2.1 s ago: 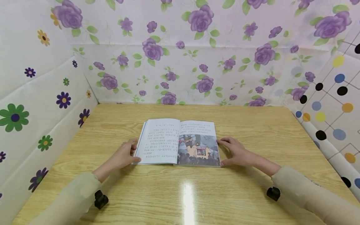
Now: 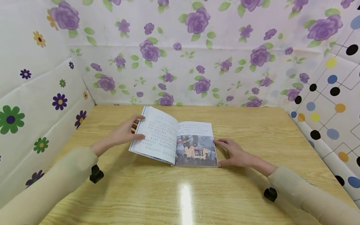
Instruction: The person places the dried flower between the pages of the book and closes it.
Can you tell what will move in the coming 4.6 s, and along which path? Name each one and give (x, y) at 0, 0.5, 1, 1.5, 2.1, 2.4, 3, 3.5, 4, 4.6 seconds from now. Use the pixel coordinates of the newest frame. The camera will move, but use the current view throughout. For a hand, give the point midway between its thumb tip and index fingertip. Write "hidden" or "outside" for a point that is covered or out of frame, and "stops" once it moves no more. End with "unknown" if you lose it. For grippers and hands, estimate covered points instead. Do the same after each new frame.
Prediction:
illustrated children's book: (175, 141) (179, 140) (186, 140) (192, 141) (193, 143) stops
left hand: (144, 126) (155, 115) (168, 108) (189, 110) (207, 124) (208, 129) stops

